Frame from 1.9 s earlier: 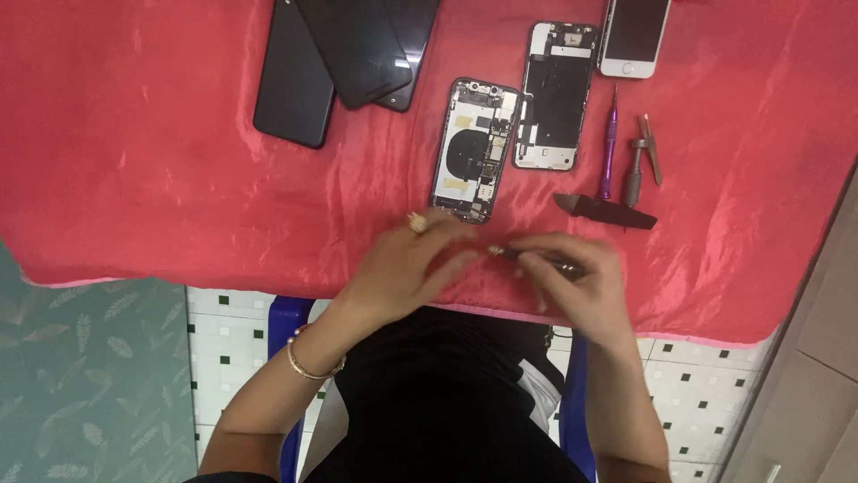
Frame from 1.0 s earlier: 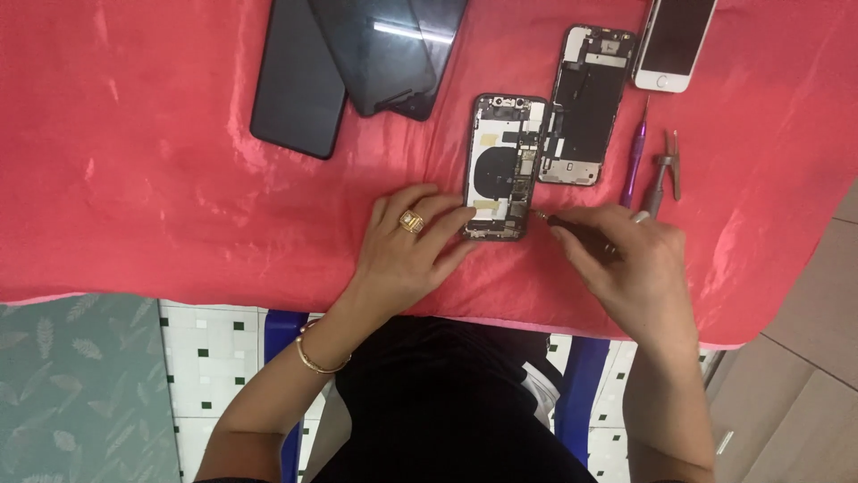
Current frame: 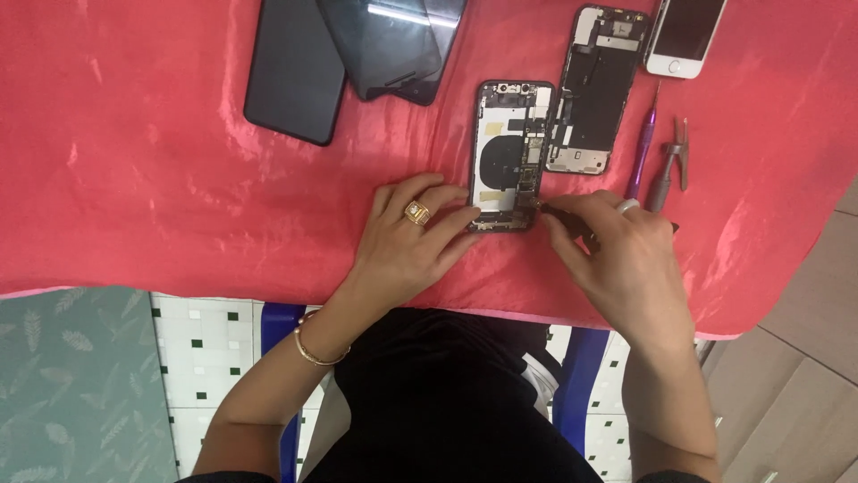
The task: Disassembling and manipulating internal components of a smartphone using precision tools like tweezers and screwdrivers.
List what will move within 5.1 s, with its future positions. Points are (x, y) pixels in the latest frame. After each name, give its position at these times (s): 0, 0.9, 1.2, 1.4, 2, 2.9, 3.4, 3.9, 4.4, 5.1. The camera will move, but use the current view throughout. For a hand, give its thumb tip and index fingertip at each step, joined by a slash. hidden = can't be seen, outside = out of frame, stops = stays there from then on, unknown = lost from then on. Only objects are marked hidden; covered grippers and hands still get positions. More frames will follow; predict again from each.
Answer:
black precision screwdriver: (570, 221) (561, 220) (566, 215) hidden hidden (550, 218) stops
right hand: (547, 219)/(548, 206) (545, 218)/(549, 213) (551, 207)/(562, 213) (545, 208)/(569, 227) (542, 201)/(567, 222) (532, 215)/(539, 214) (539, 221)/(526, 203) (537, 207)/(540, 208) (533, 220)/(525, 203) (527, 221)/(530, 200)

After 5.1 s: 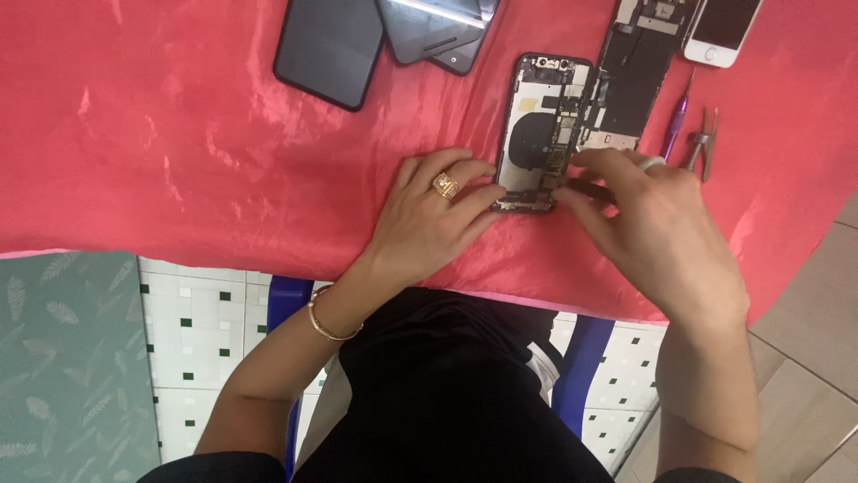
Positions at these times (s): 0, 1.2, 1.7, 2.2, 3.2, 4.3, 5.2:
black precision screwdriver: (591, 190) (588, 194) (583, 195) (599, 201) (625, 210) stops
metal tweezers: (709, 144) (709, 144) (709, 144) (709, 144) (709, 144) (714, 140) (641, 191)
opened smartphone body with exposed components: (542, 133) (541, 133) (541, 132) (542, 132) (552, 132) (556, 130) (559, 128)
left hand: (496, 207)/(496, 194) (495, 208)/(496, 193) (496, 207)/(496, 192) (497, 207)/(498, 191) (506, 210)/(515, 191) (510, 200)/(513, 185) (546, 180)/(550, 164)
right hand: (569, 195)/(572, 175) (576, 196)/(568, 183) (573, 193)/(569, 183) (588, 197)/(565, 186) (626, 217)/(641, 207) (733, 159)/(735, 158) (674, 193)/(667, 189)

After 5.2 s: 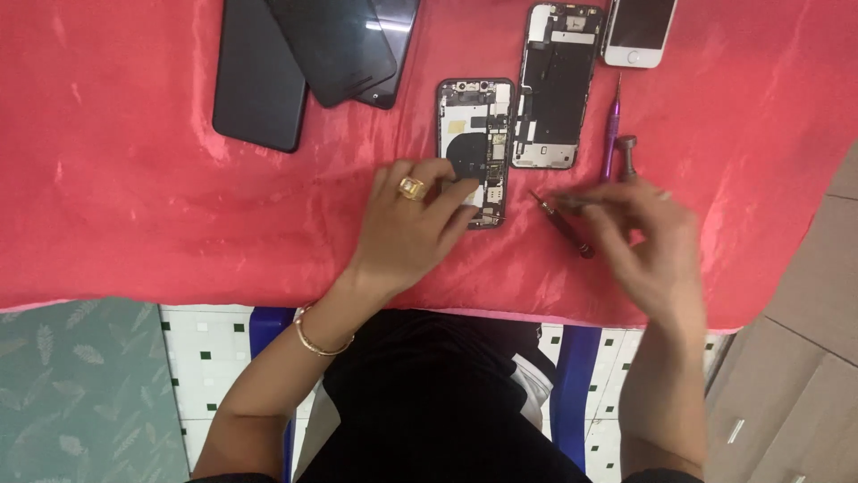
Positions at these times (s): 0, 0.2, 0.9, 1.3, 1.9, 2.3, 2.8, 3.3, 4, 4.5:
metal tweezers: (579, 200) (548, 203) (536, 194) (532, 191) (532, 187) stops
left hand: (470, 201)/(470, 186) (488, 207)/(490, 178) (486, 205)/(489, 176) (484, 203)/(488, 179) (483, 207)/(490, 180) (482, 210)/(485, 192) (481, 211)/(487, 195) (482, 213)/(488, 192) (473, 195)/(477, 181) (480, 189)/(476, 184)
right hand: (595, 201)/(587, 198) (550, 213)/(550, 198) (536, 201)/(534, 194) (534, 196)/(531, 191) (532, 193)/(532, 186) (529, 191)/(529, 185) (537, 188)/(533, 180) stops

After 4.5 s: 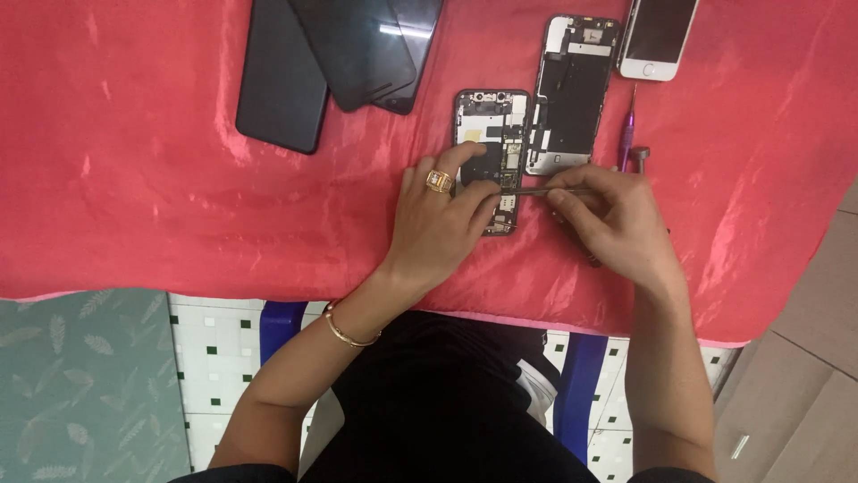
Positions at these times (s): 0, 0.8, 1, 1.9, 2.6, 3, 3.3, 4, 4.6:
metal tweezers: (540, 192) (541, 192) (538, 192) (535, 194) (542, 202) (542, 223) (540, 228) (515, 229) (516, 228)
left hand: (496, 193)/(492, 188) (492, 204)/(493, 201) (491, 210)/(494, 205) (489, 201)/(495, 204) (487, 210)/(495, 195) (493, 206)/(493, 192) (472, 201)/(479, 187) (460, 200)/(462, 193) (460, 199)/(459, 191)
right hand: (556, 197)/(547, 190) (554, 199)/(546, 194) (547, 191)/(542, 183) (549, 195)/(542, 188) (555, 211)/(549, 201) (545, 236)/(544, 223) (538, 238)/(542, 225) (519, 241)/(521, 236) (521, 237)/(522, 232)

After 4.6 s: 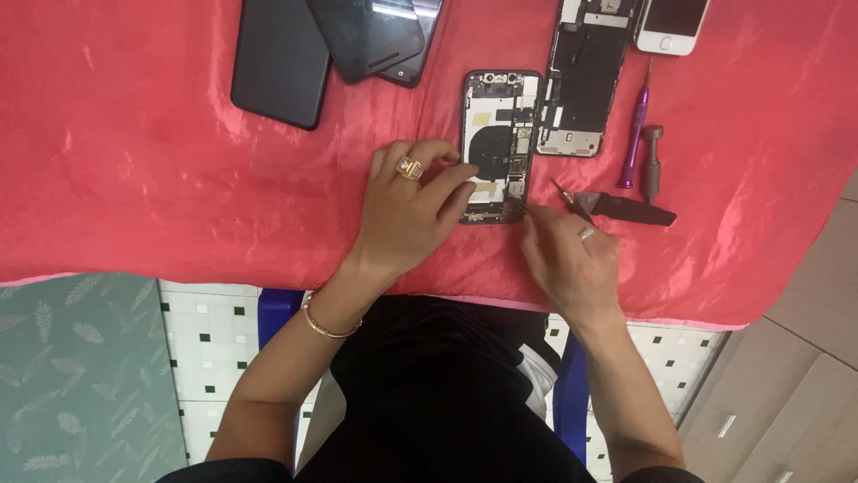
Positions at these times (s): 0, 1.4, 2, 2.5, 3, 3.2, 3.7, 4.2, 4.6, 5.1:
metal tweezers: (526, 211) (489, 190) (485, 184) (489, 183) (491, 182) (505, 180) (646, 74) (648, 39) (646, 40) (630, 45)
opened smartphone body with exposed components: (497, 146) (500, 146) (499, 144) (500, 145) (501, 145) (502, 145) (507, 138) stops
left hand: (471, 180)/(470, 171) (454, 175)/(465, 165) (455, 175)/(466, 166) (455, 175)/(467, 164) (455, 174)/(469, 164) (456, 175)/(468, 165) (461, 168)/(478, 158) (467, 156)/(482, 149) stops
right hand: (531, 221)/(533, 215) (502, 193)/(499, 185) (500, 184)/(498, 186) (510, 177)/(502, 186) (512, 178)/(509, 189) (530, 178)/(519, 186) (654, 80)/(653, 74) (657, 45)/(654, 43) (656, 46)/(656, 43) (645, 57)/(648, 46)

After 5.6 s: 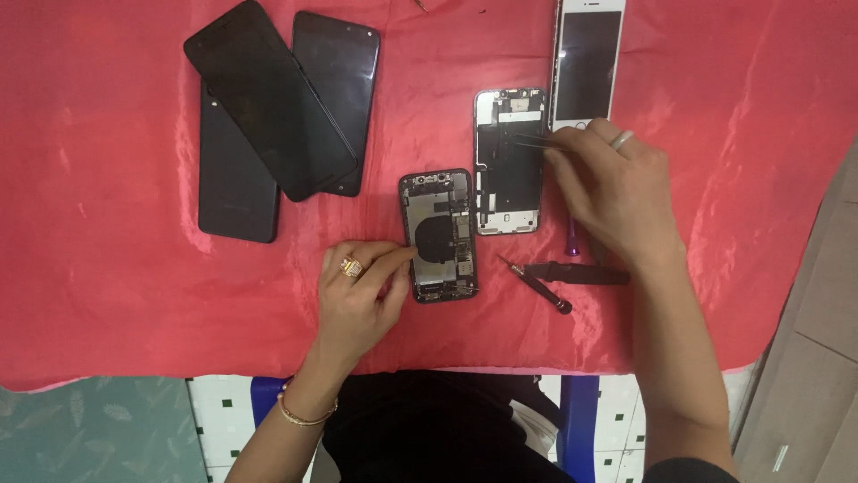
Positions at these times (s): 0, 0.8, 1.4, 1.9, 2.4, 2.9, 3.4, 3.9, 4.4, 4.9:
metal tweezers: (539, 142) (547, 143) (546, 144) (549, 138) (548, 141) (548, 141) (517, 246) (492, 292) (461, 290) (454, 293)
opened smartphone body with exposed components: (440, 235) (440, 237) (439, 237) (440, 237) (440, 238) (439, 239) (437, 242) (436, 250) (428, 253) (424, 255)
left hand: (401, 258)/(413, 254) (401, 260)/(413, 254) (403, 258)/(413, 254) (402, 260)/(413, 256) (403, 261)/(413, 257) (402, 260)/(413, 257) (401, 266)/(410, 261) (402, 277)/(408, 271) (399, 280)/(403, 273) (396, 283)/(400, 277)
right hand: (551, 150)/(549, 143) (558, 151)/(554, 140) (555, 150)/(552, 145) (557, 147)/(556, 140) (558, 148)/(556, 142) (558, 148)/(557, 143) (526, 256)/(524, 242) (487, 303)/(486, 291) (470, 304)/(471, 294) (461, 312)/(461, 300)

